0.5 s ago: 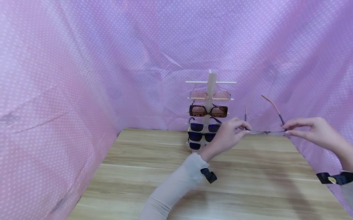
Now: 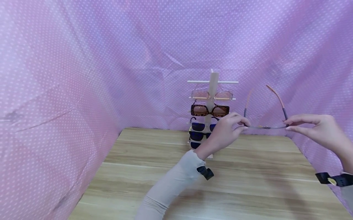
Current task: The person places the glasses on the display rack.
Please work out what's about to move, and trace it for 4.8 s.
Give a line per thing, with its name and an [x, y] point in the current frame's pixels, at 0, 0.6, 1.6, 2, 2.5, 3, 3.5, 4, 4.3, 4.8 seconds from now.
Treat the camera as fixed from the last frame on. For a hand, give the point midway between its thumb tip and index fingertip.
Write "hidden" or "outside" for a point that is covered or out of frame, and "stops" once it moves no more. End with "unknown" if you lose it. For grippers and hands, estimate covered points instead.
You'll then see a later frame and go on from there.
clear-lens gray eyeglasses with orange temples: [265, 127] [261, 123] [238, 110] [227, 103] [219, 99] [217, 94] [214, 89] [215, 83] stops
left hand: [249, 128] [241, 123] [218, 111] [208, 105] [200, 99] [197, 95] [196, 88] [197, 82] stops
right hand: [291, 126] [286, 123] [262, 108] [251, 100] [243, 95] [239, 92] [235, 87] [235, 80] stops

